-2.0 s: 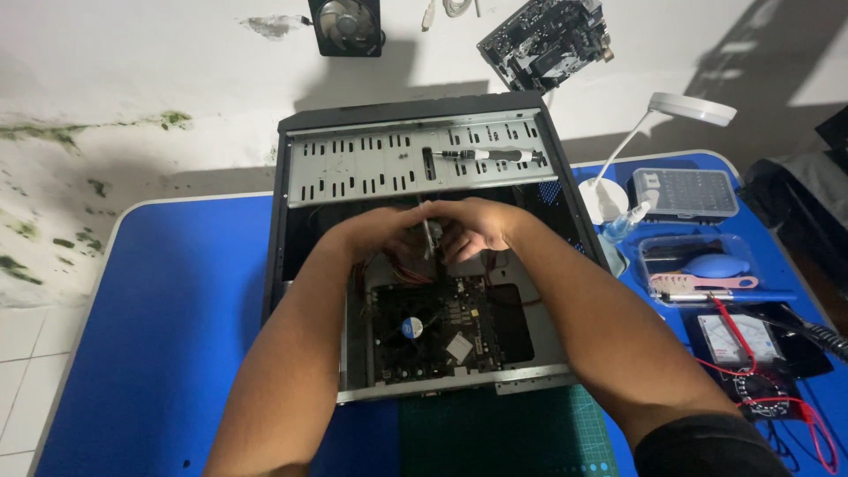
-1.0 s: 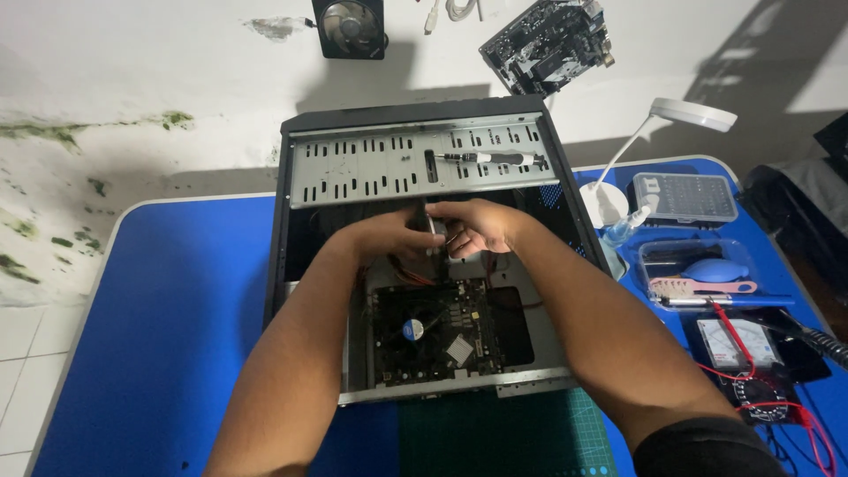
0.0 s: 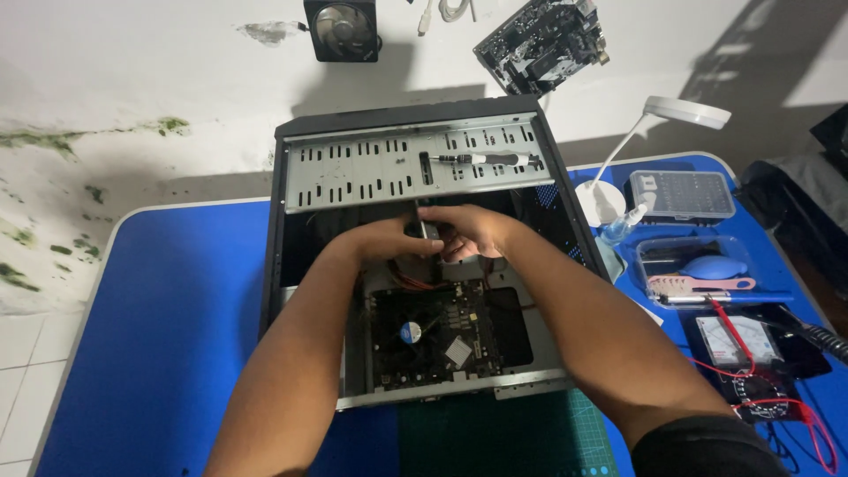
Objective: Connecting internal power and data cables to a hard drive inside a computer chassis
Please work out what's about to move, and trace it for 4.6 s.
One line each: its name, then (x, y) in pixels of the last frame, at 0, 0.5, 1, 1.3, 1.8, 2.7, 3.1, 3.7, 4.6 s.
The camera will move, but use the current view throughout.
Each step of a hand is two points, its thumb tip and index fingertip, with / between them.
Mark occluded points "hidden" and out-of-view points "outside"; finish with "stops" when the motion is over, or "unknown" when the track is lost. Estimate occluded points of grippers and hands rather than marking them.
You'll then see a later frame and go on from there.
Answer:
left hand: (451, 252)/(429, 218) (454, 253)/(431, 222) (460, 260)/(439, 220) (454, 256)/(437, 217) (445, 272)/(421, 212) (442, 268)/(423, 215) (440, 257)/(425, 209) (449, 244)/(426, 204) (446, 243)/(428, 205)

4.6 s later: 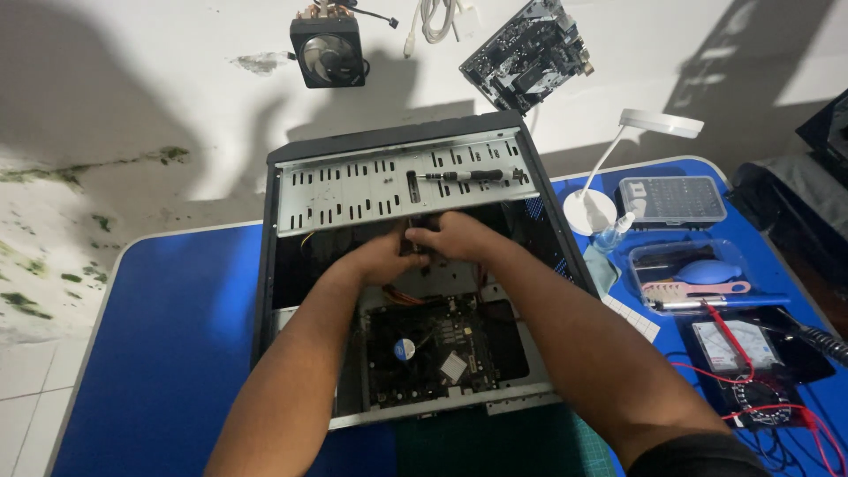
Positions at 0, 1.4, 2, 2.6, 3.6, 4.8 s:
left hand: (436, 257)/(419, 220) (435, 261)/(414, 245) (444, 261)/(428, 253) (443, 249)/(427, 250) (436, 245)/(418, 248) (437, 246)/(409, 249)
right hand: (408, 235)/(431, 246) (404, 232)/(434, 264) (402, 235)/(428, 259) (404, 231)/(435, 261) (409, 232)/(424, 255) (457, 186)/(453, 162)

